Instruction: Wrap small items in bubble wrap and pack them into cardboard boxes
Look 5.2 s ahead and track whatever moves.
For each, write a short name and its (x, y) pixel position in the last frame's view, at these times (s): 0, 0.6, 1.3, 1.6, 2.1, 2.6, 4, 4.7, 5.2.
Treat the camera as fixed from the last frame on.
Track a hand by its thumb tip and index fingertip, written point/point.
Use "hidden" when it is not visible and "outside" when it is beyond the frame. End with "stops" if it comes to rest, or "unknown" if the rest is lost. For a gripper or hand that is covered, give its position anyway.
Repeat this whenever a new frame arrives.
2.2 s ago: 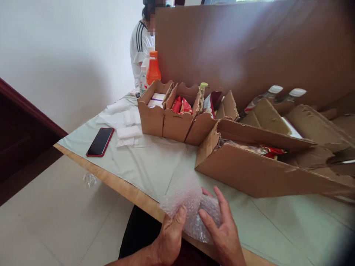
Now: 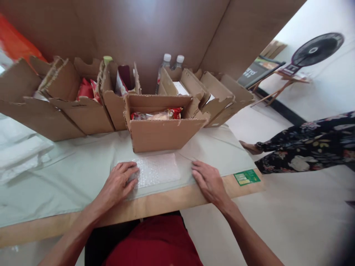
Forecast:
clear bubble wrap sheet: (151, 171) (145, 180) (125, 180) (123, 174) (121, 175) (118, 178) (213, 132) hidden hidden
left hand: (133, 176)/(138, 170) (119, 171)/(119, 168) (127, 216)/(133, 200) (119, 190)/(120, 175) (117, 203)/(121, 191) (111, 185)/(111, 177) (146, 139)/(153, 134) (146, 144)/(155, 139) (149, 142)/(158, 138)
right hand: (191, 170)/(186, 166) (170, 174)/(168, 167) (144, 198)/(138, 196) (148, 197)/(140, 192) (136, 188)/(131, 191) (138, 184)/(131, 184) (229, 135)/(229, 132) (181, 120)/(182, 127) (184, 126)/(175, 131)

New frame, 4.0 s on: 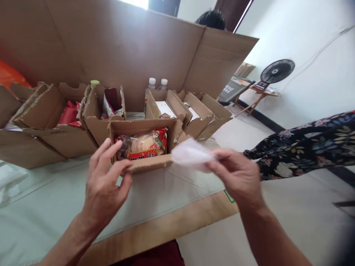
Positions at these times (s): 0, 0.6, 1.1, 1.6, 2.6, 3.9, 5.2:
clear bubble wrap sheet: (192, 154) hidden hidden (170, 141) (166, 148) (142, 141) hidden
cardboard box with clear cracker packet: (145, 146) (147, 146) (149, 145) (144, 147) (131, 156) (146, 136) (137, 111)
right hand: (205, 159)/(206, 155) (165, 138)/(166, 145) (168, 145)/(160, 150) (174, 160)/(177, 144) (158, 171)/(163, 155) (164, 161)/(164, 163) (107, 124)/(104, 115)

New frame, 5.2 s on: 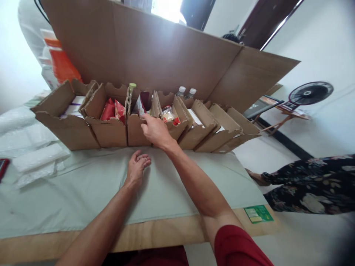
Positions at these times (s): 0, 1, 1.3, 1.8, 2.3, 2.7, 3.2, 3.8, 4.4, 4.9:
cardboard box with maroon and white packet: (141, 120) (173, 186) (176, 154) (178, 150) stops
clear bubble wrap sheet: hidden hidden hidden hidden hidden outside (3, 112) (28, 183) (136, 230) (126, 195)
left hand: (145, 156)/(141, 150) (141, 208)/(132, 186) (152, 179)/(144, 159) (144, 191)/(141, 172) (124, 251)/(136, 233) (22, 164)/(28, 152) (4, 118)/(12, 122) (19, 198)/(43, 190) (116, 187)/(115, 187) (119, 169)/(113, 161)

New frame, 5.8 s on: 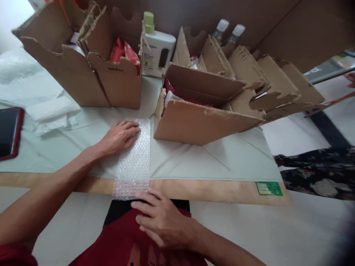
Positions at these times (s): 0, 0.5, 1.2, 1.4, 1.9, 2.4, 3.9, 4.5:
clear bubble wrap sheet: (134, 159) (133, 166) (155, 160) (148, 157) (151, 159) (136, 155) (137, 149) (138, 153)
left hand: (134, 137)/(140, 131) (134, 130)/(141, 128) (135, 174)/(149, 161) (146, 173)/(153, 152) (118, 154)/(112, 153) (123, 117)/(125, 100) (126, 160)/(129, 150) (128, 157)/(129, 147)
right hand: (141, 225)/(135, 216) (145, 180)/(144, 180) (174, 174)/(169, 167) (152, 171)/(149, 158) (178, 155)/(178, 150) (148, 189)/(137, 181) (149, 162)/(145, 155) (145, 166)/(142, 159)

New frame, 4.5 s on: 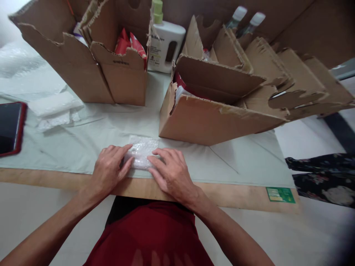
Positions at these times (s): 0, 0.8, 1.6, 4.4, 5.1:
cardboard box with maroon and white packet: (216, 107) (216, 107) (222, 101) (179, 112) (191, 123)
clear bubble wrap sheet: (143, 154) (179, 188) (201, 93) (174, 96) (188, 104)
left hand: (132, 156)/(133, 146) (154, 185)/(153, 159) (204, 118)/(209, 104) (156, 142)/(141, 126) (156, 129)/(151, 113)
right hand: (149, 167)/(146, 159) (163, 205)/(162, 172) (237, 80)/(231, 77) (224, 158)/(227, 134) (208, 167)/(214, 146)

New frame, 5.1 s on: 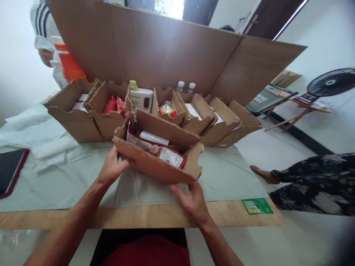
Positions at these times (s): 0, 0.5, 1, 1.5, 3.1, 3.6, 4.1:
cardboard box with maroon and white packet: (157, 151) (153, 148) (153, 144) (142, 127) (142, 110) stops
clear bubble wrap sheet: (154, 138) (154, 138) (157, 137) (150, 122) (149, 106) stops
cardboard box with red snack bags: (110, 111) (110, 111) (110, 111) (110, 111) (111, 112) (140, 166) (141, 159)
left hand: (132, 158)/(129, 146) (147, 180)/(132, 155) (141, 177)/(132, 151) (133, 151)/(129, 148) (125, 209)/(133, 199) (100, 196)/(84, 176) (122, 180)/(115, 164)
right hand: (173, 184)/(178, 166) (169, 169)/(168, 161) (162, 173)/(166, 171) (161, 158)/(156, 152) (119, 119)/(116, 122) (191, 164)/(187, 155) unknown

